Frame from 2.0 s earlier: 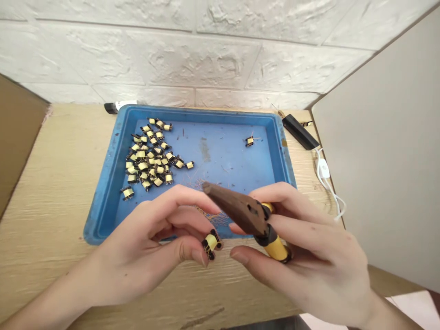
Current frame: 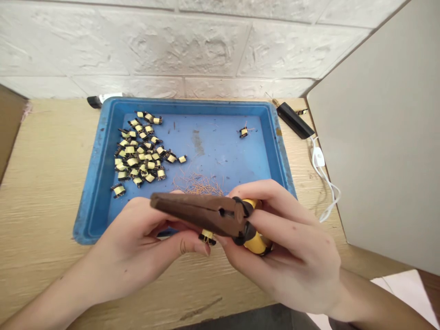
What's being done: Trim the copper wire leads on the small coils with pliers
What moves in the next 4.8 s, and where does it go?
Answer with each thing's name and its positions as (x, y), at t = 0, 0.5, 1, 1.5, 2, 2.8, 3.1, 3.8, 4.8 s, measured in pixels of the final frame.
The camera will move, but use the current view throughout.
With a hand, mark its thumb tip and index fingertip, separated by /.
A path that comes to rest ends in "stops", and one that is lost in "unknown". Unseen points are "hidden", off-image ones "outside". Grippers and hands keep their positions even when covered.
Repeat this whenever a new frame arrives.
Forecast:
yellow-handled needle-nose pliers: (234, 221) (230, 213) (226, 213) (226, 212) (225, 212) (255, 190) (256, 192) (250, 201) (250, 200)
small yellow and black coil: (207, 237) (209, 240) (209, 239) (209, 235) (207, 233) (187, 206) (178, 201) (183, 204) (183, 200)
left hand: (214, 235)/(215, 244) (214, 236)/(214, 247) (215, 238)/(220, 244) (212, 236)/(223, 235) (205, 236)/(233, 236) (190, 212)/(195, 208) (185, 204)/(182, 195) (188, 212)/(186, 200) (189, 208)/(188, 197)
right hand: (225, 227)/(225, 244) (222, 226)/(218, 237) (222, 225)/(219, 242) (225, 225)/(220, 241) (225, 225)/(220, 243) (245, 203)/(249, 215) (258, 200)/(267, 211) (260, 204)/(264, 216) (258, 205)/(257, 214)

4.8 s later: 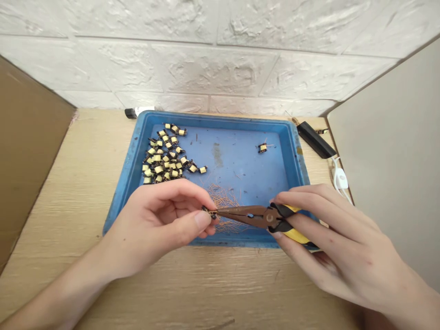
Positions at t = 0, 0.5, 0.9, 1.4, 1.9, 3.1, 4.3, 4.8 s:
yellow-handled needle-nose pliers: (271, 218) (269, 218) (270, 222) (278, 241) (270, 231) (283, 219) (285, 230) (278, 238)
small yellow and black coil: (210, 213) (210, 214) (210, 218) (205, 237) (207, 230) (197, 230) (205, 214) (213, 240)
left hand: (212, 220)/(218, 211) (213, 222)/(221, 210) (213, 228)/(215, 214) (212, 246)/(220, 236) (220, 245)/(209, 226) (203, 237)/(199, 222) (210, 223)/(223, 210) (226, 258)/(231, 241)
right hand: (280, 225)/(279, 235) (279, 226)/(281, 235) (279, 232)/(284, 240) (286, 243)/(296, 262) (286, 236)/(290, 248) (296, 226)/(304, 240) (295, 233)/(311, 252) (291, 228)/(293, 243)

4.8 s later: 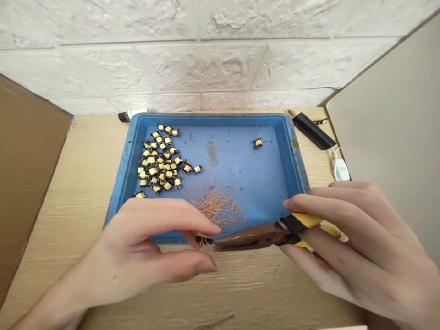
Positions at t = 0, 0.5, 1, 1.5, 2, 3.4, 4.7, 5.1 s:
yellow-handled needle-nose pliers: (273, 234) (280, 218) (302, 141) (260, 133) (255, 134) (220, 186) (222, 193) (225, 193)
small yellow and black coil: (257, 142) (257, 142) (257, 142) hidden hidden (187, 208) (201, 214) (192, 232)
left hand: (217, 256)/(221, 239) (168, 180)/(178, 187) (148, 169)/(155, 183) (158, 181)/(163, 202) (172, 186)/(185, 182) (194, 208)/(179, 209) (205, 215)/(205, 207) (200, 243)/(200, 230)
right hand: (286, 224)/(287, 239) (285, 214)/(308, 237) (291, 154)/(302, 174) (254, 149)/(256, 132) (249, 146)/(254, 138) (197, 226)/(207, 237) (205, 216)/(204, 231) (203, 227)/(208, 242)

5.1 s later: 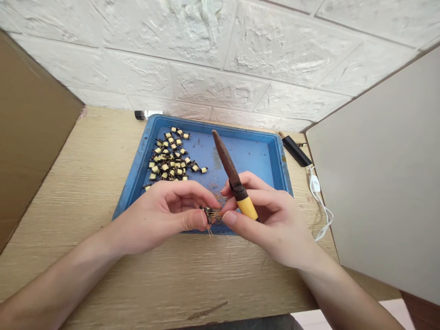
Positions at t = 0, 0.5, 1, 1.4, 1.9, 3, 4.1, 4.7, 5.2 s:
yellow-handled needle-nose pliers: (237, 187) (236, 188) (237, 186) (265, 183) (266, 217) (262, 222) (260, 221) (262, 226) (265, 232)
small yellow and black coil: (210, 215) (207, 221) (212, 227) (202, 218) (196, 220) (200, 224) (203, 232) (200, 236) (200, 245)
left hand: (220, 222)/(218, 213) (221, 228)/(220, 229) (219, 234)/(222, 233) (215, 226)/(212, 220) (206, 224)/(205, 227) (208, 229)/(209, 229) (211, 243)/(214, 231) (212, 256)/(209, 242) (199, 241)/(203, 261)
right hand: (218, 213)/(222, 224) (221, 217)/(228, 229) (226, 212)/(230, 226) (252, 201)/(262, 218) (273, 218)/(276, 235) (275, 219)/(282, 238) (267, 223)/(280, 233) (268, 228)/(280, 239) (276, 232)/(277, 237)

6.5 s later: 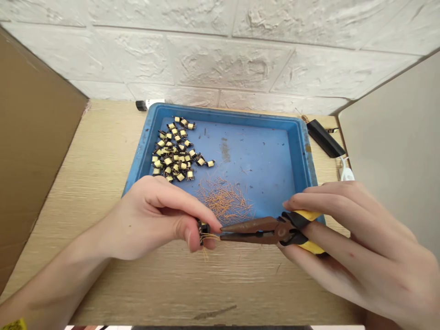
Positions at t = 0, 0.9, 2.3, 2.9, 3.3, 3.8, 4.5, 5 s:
yellow-handled needle-nose pliers: (282, 231) (286, 229) (281, 227) (290, 215) (283, 234) (276, 235) (296, 203) (282, 234)
small yellow and black coil: (203, 230) (204, 231) (208, 236) (188, 223) (208, 233) (211, 239) (185, 217) (201, 228)
left hand: (221, 227)/(222, 230) (216, 226)/(235, 226) (217, 235)/(228, 248) (180, 242)/(195, 230) (223, 225)/(232, 247) (223, 236)/(232, 253) (187, 224)/(194, 227) (219, 236)/(231, 235)
right hand: (286, 227)/(301, 246) (289, 227)/(305, 244) (292, 227)/(297, 239) (295, 215)/(314, 233) (287, 232)/(306, 250) (285, 232)/(299, 250) (297, 204)/(311, 223) (284, 233)/(304, 252)

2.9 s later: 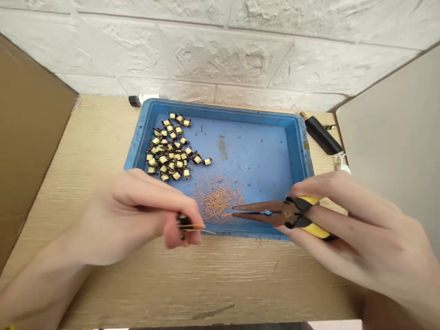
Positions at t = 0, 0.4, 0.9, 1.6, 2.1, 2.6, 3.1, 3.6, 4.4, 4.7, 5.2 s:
yellow-handled needle-nose pliers: (287, 214) (280, 233) (273, 234) (294, 201) (279, 233) (287, 228) (271, 230) (271, 231) (277, 230) (275, 232) (271, 232)
small yellow and black coil: (184, 225) (204, 235) (207, 240) (179, 219) (196, 230) (195, 230) (198, 240) (198, 240) (199, 233) (201, 234) (205, 236)
left hand: (174, 245)/(190, 231) (219, 226)/(229, 249) (220, 237)/(229, 255) (180, 227)/(189, 229) (215, 238)/(227, 236) (216, 241)/(235, 226) (216, 252)/(242, 237) (215, 248)/(244, 235) (210, 226)/(233, 231) (212, 229)/(231, 235) (214, 232)/(240, 231)
right hand: (292, 213)/(311, 232) (284, 231)/(304, 249) (283, 231)/(296, 249) (295, 202)/(308, 221) (282, 232)/(301, 250) (289, 227)/(309, 248) (276, 229)/(297, 250) (276, 227)/(297, 250) (280, 228)/(299, 247) (280, 227)/(298, 251) (275, 230)/(297, 251)

